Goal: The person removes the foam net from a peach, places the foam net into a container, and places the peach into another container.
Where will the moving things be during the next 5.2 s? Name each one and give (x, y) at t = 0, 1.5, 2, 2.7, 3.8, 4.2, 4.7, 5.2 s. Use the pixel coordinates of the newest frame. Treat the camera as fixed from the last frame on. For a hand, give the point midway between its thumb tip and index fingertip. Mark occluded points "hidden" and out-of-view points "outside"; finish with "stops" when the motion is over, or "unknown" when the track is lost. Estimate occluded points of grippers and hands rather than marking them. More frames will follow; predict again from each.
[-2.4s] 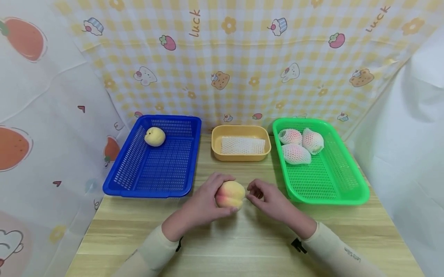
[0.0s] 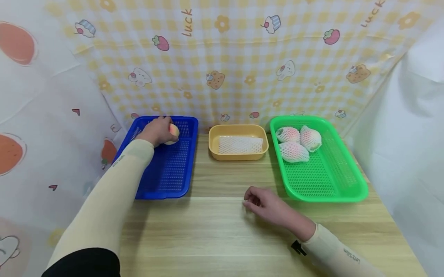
left hand: (171, 130) (171, 133) (171, 126) (170, 130) (215, 157) (232, 185) (236, 206) (235, 207)

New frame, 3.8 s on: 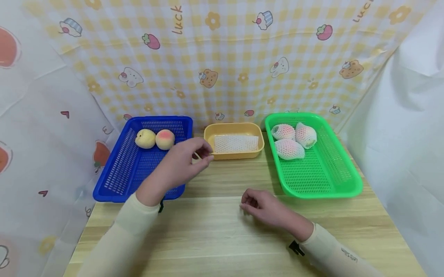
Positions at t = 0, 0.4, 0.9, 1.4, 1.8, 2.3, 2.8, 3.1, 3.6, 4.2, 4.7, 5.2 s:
left hand: (209, 157) (227, 185) (231, 206) (231, 207) (230, 208) (229, 208) (229, 209) stops
right hand: (239, 208) (239, 208) (240, 209) (240, 209) (242, 207) (256, 194) (287, 156) (288, 150) (284, 148) (280, 150) (278, 151) (280, 154)

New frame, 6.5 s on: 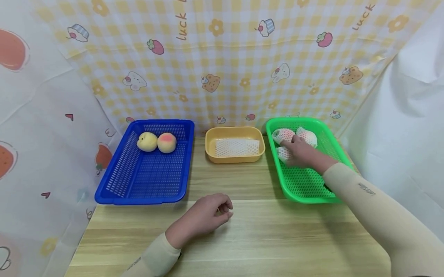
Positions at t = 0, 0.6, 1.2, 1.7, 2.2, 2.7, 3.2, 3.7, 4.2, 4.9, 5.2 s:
pink speckled peach: (287, 154) (293, 148) (289, 153) (270, 165) (252, 175) (243, 179) (238, 188) stops
white foam net: (286, 154) (292, 148) (287, 153) (269, 165) (250, 175) (241, 179) (236, 188) (233, 190) (231, 191) (234, 190) (235, 191)
right hand: (282, 154) (288, 150) (284, 155) (264, 168) (245, 178) (237, 181) (232, 191) (228, 194) (228, 192) (233, 189) (237, 189)

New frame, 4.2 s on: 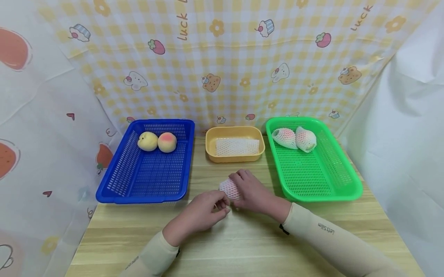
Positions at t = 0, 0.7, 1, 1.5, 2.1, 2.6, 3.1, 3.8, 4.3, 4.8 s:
left hand: (227, 210) (227, 210) (227, 210) (227, 210) (226, 211) (225, 210) (224, 208) (218, 195) (219, 193) (222, 191)
right hand: (228, 190) (233, 188) (237, 188) (235, 189) (230, 190) (228, 190) (231, 187) (236, 187) (237, 190) (236, 192)

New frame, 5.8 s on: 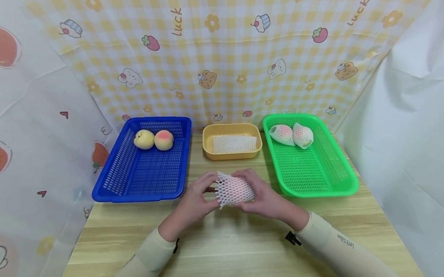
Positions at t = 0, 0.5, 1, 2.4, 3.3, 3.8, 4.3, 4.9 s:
pink speckled peach: (237, 190) (236, 190) (233, 191) (226, 190) (223, 189) stops

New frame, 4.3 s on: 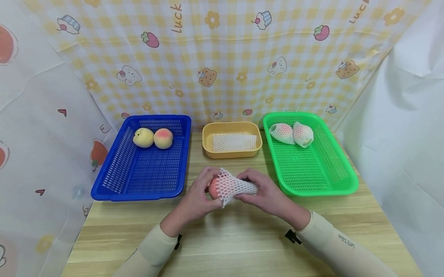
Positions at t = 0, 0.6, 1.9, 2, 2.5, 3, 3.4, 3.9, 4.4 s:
white foam net: (234, 187) (235, 186) (238, 186) (238, 186) (240, 185) (247, 175) (254, 151) (244, 135) (236, 125)
right hand: (232, 191) (234, 192) (241, 189) (241, 189) (243, 188) (251, 176) (256, 154) (249, 136) (242, 125)

